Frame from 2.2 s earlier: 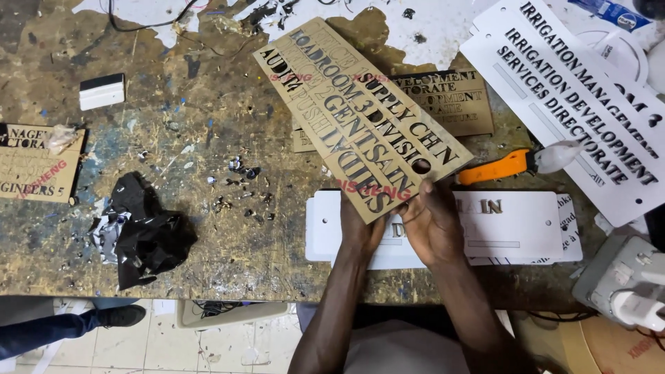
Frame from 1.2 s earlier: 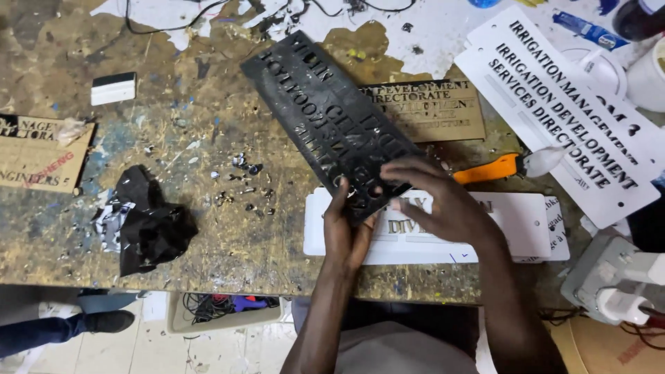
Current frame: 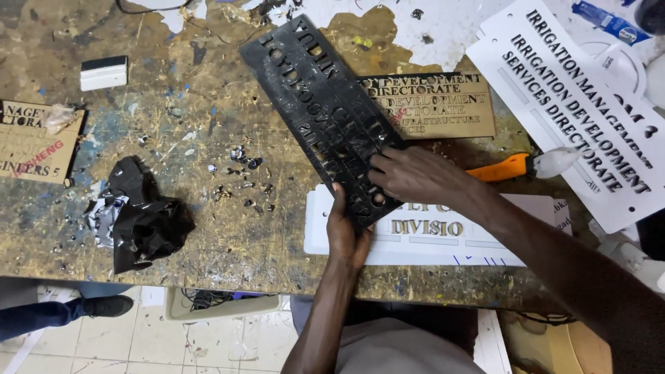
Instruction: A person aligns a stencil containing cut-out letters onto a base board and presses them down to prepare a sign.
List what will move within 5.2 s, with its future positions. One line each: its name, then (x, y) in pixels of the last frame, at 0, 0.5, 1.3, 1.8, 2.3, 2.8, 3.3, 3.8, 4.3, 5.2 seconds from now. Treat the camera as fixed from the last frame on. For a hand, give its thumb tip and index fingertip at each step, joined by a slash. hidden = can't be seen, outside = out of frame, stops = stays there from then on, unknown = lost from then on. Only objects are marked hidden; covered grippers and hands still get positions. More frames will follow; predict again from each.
left hand: (338, 179)/(358, 177) (349, 180)/(353, 176) (369, 194)/(363, 186) (362, 200)/(358, 183) (364, 205)/(353, 188) (368, 203)/(350, 191) (369, 210)/(357, 198) (366, 210)/(356, 197) (370, 210)/(361, 198) (373, 211)/(365, 197)

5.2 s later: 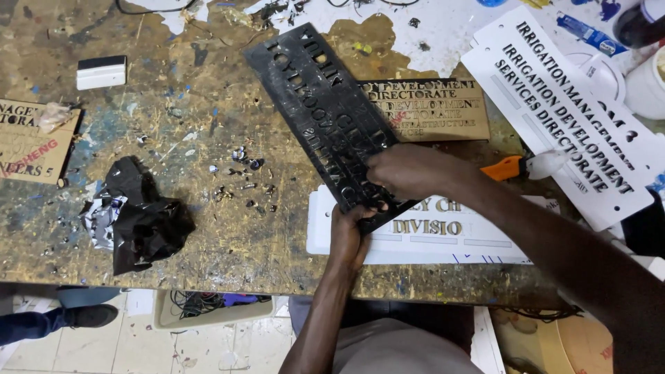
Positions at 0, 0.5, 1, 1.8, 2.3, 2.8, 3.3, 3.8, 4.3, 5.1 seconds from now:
left hand: (376, 210)/(368, 197) (372, 210)/(358, 191) (373, 220)/(365, 194) (377, 214)/(359, 196) (372, 205)/(356, 187) (353, 190)/(350, 176) (352, 195)/(350, 181) (353, 198)/(353, 187) (352, 199)/(350, 183) (352, 208)/(346, 192)
right hand: (385, 185)/(387, 188) (398, 181)/(392, 172) (396, 179)/(390, 171) (401, 179)/(388, 178) (473, 172)/(463, 164) (483, 206)/(473, 199) (482, 210)/(474, 192) (481, 211)/(471, 189) (470, 205)/(460, 186) (379, 180)/(364, 175)

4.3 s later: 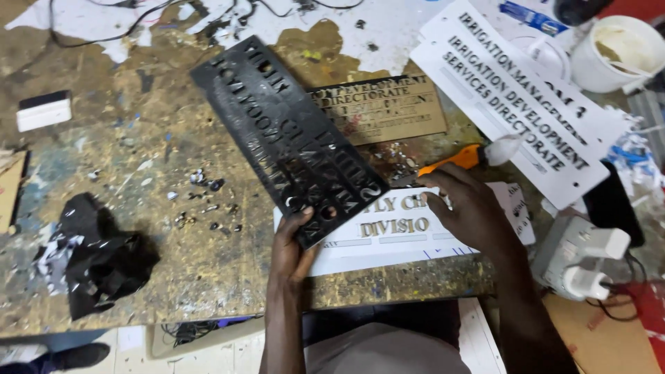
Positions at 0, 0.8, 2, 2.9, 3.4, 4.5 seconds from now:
letter stencil sheet, brown on one side and black on the other: (289, 140) (274, 144) (252, 116) (334, 105) (317, 133) (338, 126)
left hand: (313, 209)/(311, 192) (312, 218)/(305, 202) (326, 216)/(312, 190) (318, 186)/(308, 163) (308, 188)/(290, 166) (338, 184)/(324, 166)
right hand: (430, 200)/(418, 183) (337, 186)/(322, 183) (367, 203)/(346, 167) (446, 161)/(445, 150) (465, 146)/(471, 155) (440, 158)/(430, 152)

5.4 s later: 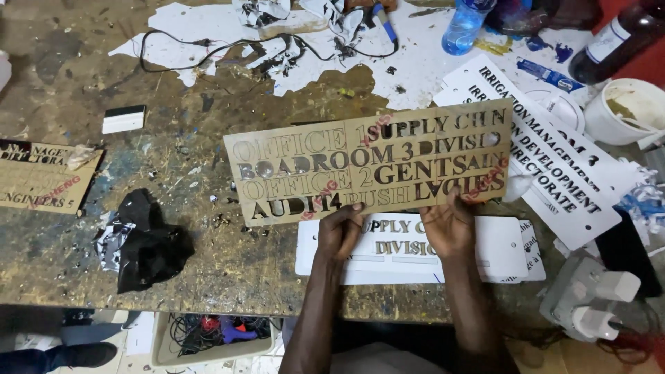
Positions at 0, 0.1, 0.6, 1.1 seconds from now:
letter stencil sheet, brown on one side and black on the other: (369, 162) (372, 164) (398, 155) (408, 156)
left hand: (360, 208)/(357, 203) (361, 207)/(355, 204) (361, 200)/(363, 188) (354, 199)/(353, 195)
right hand: (454, 193)/(454, 182) (453, 197)/(453, 189) (476, 183)/(476, 184) (492, 180)/(485, 180)

